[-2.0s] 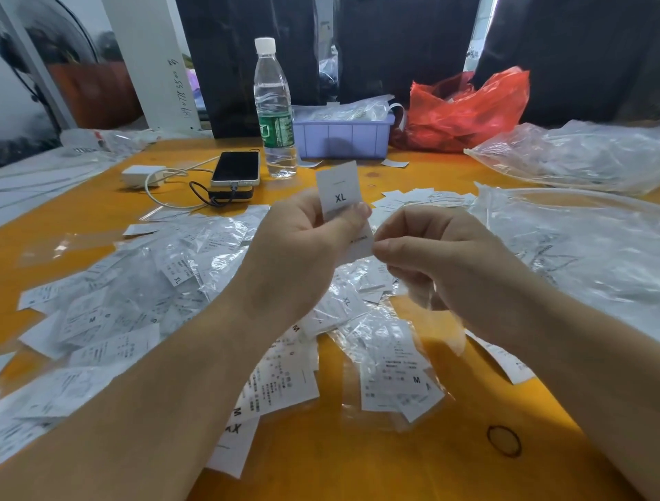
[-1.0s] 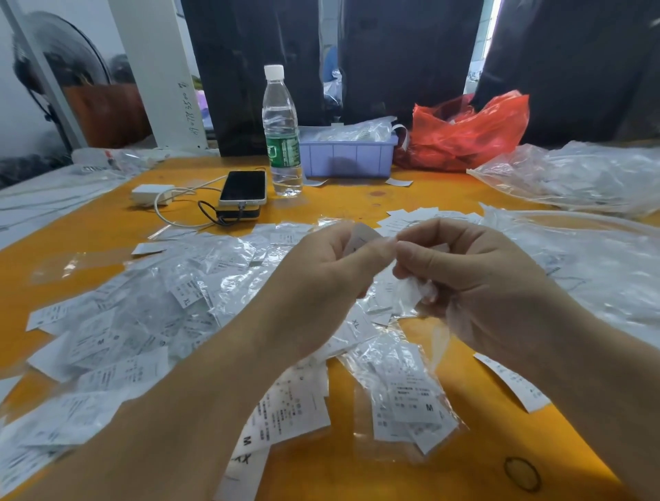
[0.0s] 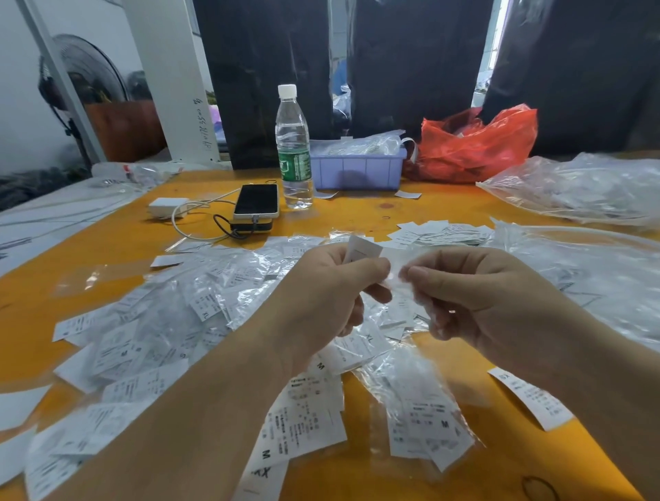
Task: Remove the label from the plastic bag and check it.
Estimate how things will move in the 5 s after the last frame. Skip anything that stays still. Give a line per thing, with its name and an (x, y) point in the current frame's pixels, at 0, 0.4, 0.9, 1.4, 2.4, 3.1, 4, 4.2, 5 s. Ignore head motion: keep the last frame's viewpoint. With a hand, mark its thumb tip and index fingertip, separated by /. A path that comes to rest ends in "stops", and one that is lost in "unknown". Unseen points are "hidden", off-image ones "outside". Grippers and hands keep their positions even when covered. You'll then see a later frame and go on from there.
white XL size label: (361, 251) (356, 257) (349, 255) (359, 261) (369, 263) (374, 260) (388, 292) (388, 290) (387, 309)
small clear plastic bag: (400, 271) (412, 289) (427, 312) (442, 335) (425, 262) (449, 247) (440, 260) stops
left hand: (390, 262)/(385, 276) (394, 272)/(387, 263) (381, 267)/(378, 255) (391, 275)/(386, 261) (417, 292)/(407, 265) (403, 270)/(405, 269) (398, 268)/(419, 290) (395, 264)/(422, 285) (407, 263)/(430, 310)
right hand: (409, 284)/(397, 291) (400, 286)/(397, 288) (447, 424)/(424, 371) (448, 333)/(468, 325) (433, 258)/(445, 274) (435, 282)/(417, 248) (410, 290)/(401, 270) (414, 284)/(409, 268) (413, 285)/(414, 270)

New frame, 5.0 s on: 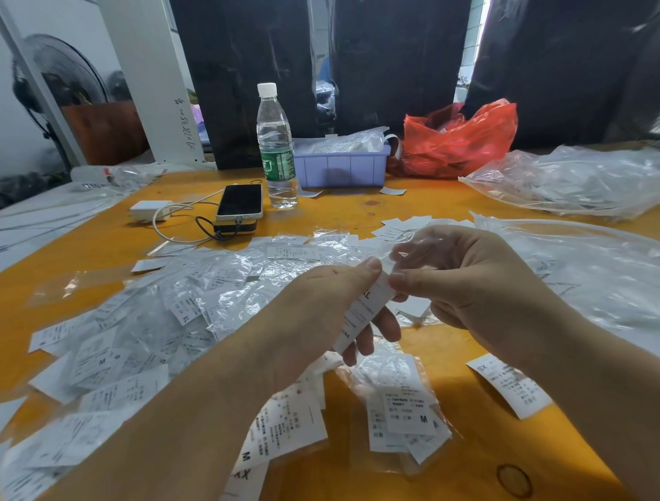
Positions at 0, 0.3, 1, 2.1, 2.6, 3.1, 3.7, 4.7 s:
white XL size label: (364, 307) (364, 311) (369, 280) (373, 277) (391, 266) (413, 264) (413, 266) hidden
small clear plastic bag: (419, 253) (419, 255) (424, 253) (422, 249) (414, 253) (415, 259) (409, 263) hidden
left hand: (381, 261)/(406, 306) (385, 265)/(407, 306) (374, 268)/(385, 283) (368, 270)/(372, 281) (362, 269)/(369, 280) (367, 275)/(375, 280) (372, 273)/(379, 285) (320, 268)/(332, 264)
right hand: (390, 282)/(391, 266) (388, 283)/(389, 266) (385, 284)/(380, 268) (392, 276)/(388, 260) (391, 272)/(384, 261) (385, 286)/(385, 272) (381, 295)/(379, 277) (406, 243)/(394, 262)

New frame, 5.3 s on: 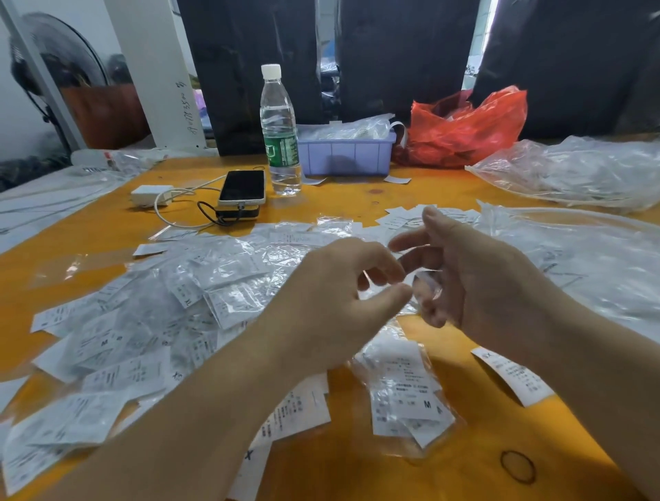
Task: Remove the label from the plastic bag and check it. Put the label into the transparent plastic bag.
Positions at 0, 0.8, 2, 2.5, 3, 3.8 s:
small clear plastic bag: (427, 286) hidden (377, 267) stops
left hand: (419, 283)/(412, 278) (373, 234)/(359, 266) (369, 250)/(376, 256) (370, 251)/(377, 258) (368, 256)/(373, 254) (378, 272)/(378, 260)
right hand: (417, 214)/(383, 252) (385, 274)/(371, 259) (399, 285)/(397, 301) (373, 302)/(388, 304) (403, 263)/(395, 256) (388, 272)/(414, 285)

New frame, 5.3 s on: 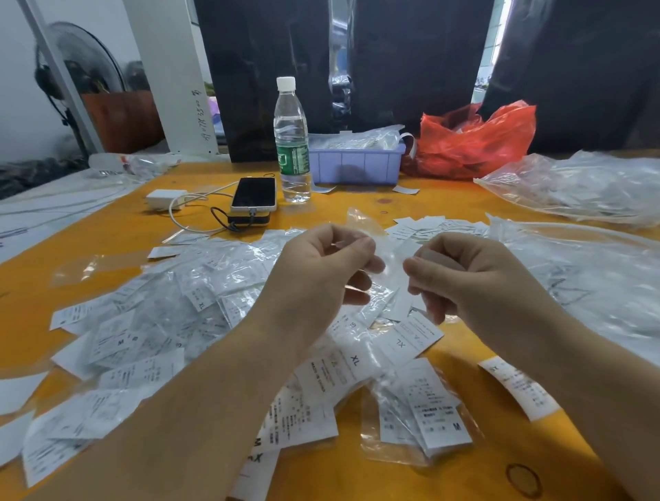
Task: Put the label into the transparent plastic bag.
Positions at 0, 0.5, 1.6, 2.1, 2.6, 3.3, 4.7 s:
small clear plastic bag: (373, 243) (358, 238) (357, 244) (359, 245) (361, 241) (357, 253) (361, 243)
white S size label: hidden (445, 241) (415, 262) (422, 245) (427, 244) (425, 243) (417, 247)
left hand: (369, 239)/(374, 247) (367, 233)/(364, 236) (387, 254)/(363, 242) (382, 249)/(385, 242) (382, 242)/(378, 245) (406, 267)/(406, 265) (407, 260)/(406, 258)
right hand: (401, 265)/(411, 281) (411, 248)/(393, 256) (418, 258)/(412, 259) (419, 260)/(422, 248) (421, 258)/(418, 247) (421, 256)/(415, 247) (408, 270)/(389, 261)

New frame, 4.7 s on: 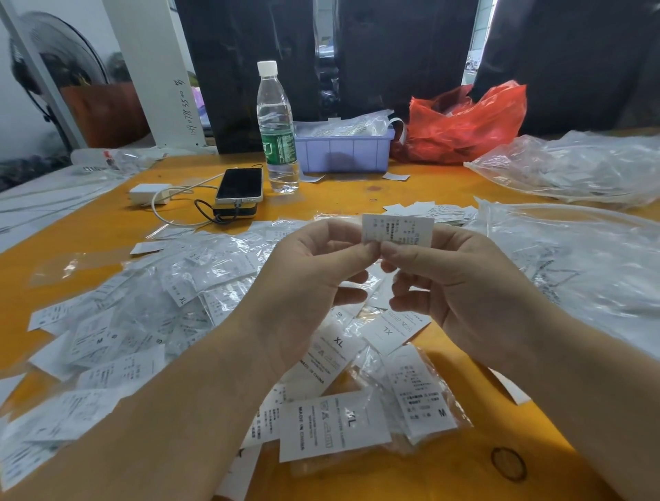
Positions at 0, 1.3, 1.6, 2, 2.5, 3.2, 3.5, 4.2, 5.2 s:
small clear plastic bag: (340, 229) (340, 225) (340, 224) (342, 224) (344, 224) (339, 229) (343, 231) (352, 238) (351, 247)
white S size label: (397, 231) (403, 230) (399, 239) (402, 249) (403, 251) (409, 242) (411, 248) (410, 249) (411, 243)
left hand: (387, 246)/(387, 243) (368, 231)/(380, 237) (368, 231)/(382, 235) (371, 232)/(379, 237) (367, 230)/(368, 235) (367, 228)/(364, 245) (371, 232)/(374, 243) (386, 249)/(391, 252) (393, 250)/(386, 258)
right hand: (388, 256)/(370, 248) (390, 248)/(384, 238) (388, 256)/(383, 250) (395, 268)/(384, 258) (401, 268)/(389, 261) (408, 253)/(414, 264) (407, 246)/(419, 266) (383, 252)/(390, 257) (389, 263)/(393, 248)

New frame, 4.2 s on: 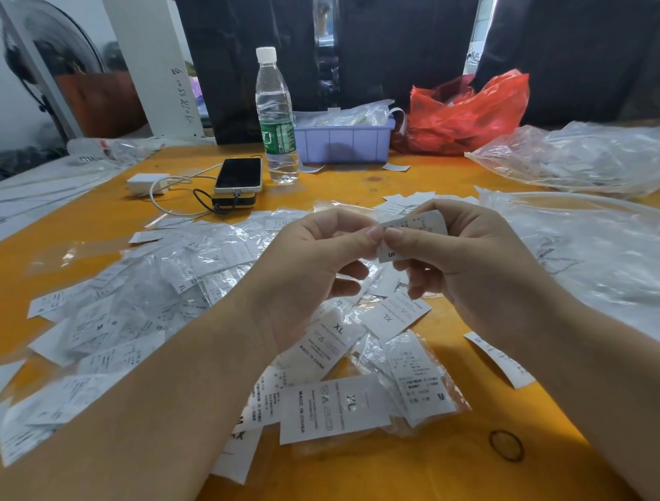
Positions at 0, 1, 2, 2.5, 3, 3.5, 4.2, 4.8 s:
small clear plastic bag: (353, 223) (351, 233) (370, 244) (378, 237) (372, 240) (371, 239) (379, 236) (389, 223)
white S size label: (411, 234) (412, 229) (406, 254) (407, 237) (403, 247) (387, 232) (372, 232) (383, 218)
left hand: (387, 234)/(392, 238) (394, 235)/(386, 244) (380, 244)/(378, 233) (388, 232)/(387, 231) (384, 242)/(375, 210) (392, 250)/(380, 210) (392, 258)/(379, 206) (366, 230)/(373, 217)
right hand: (383, 237)/(390, 243) (389, 248)/(394, 235) (378, 273)/(378, 265) (376, 243)/(387, 261) (367, 265)/(370, 272) (381, 235)/(378, 268) (374, 245)/(393, 262) (393, 238)/(378, 253)

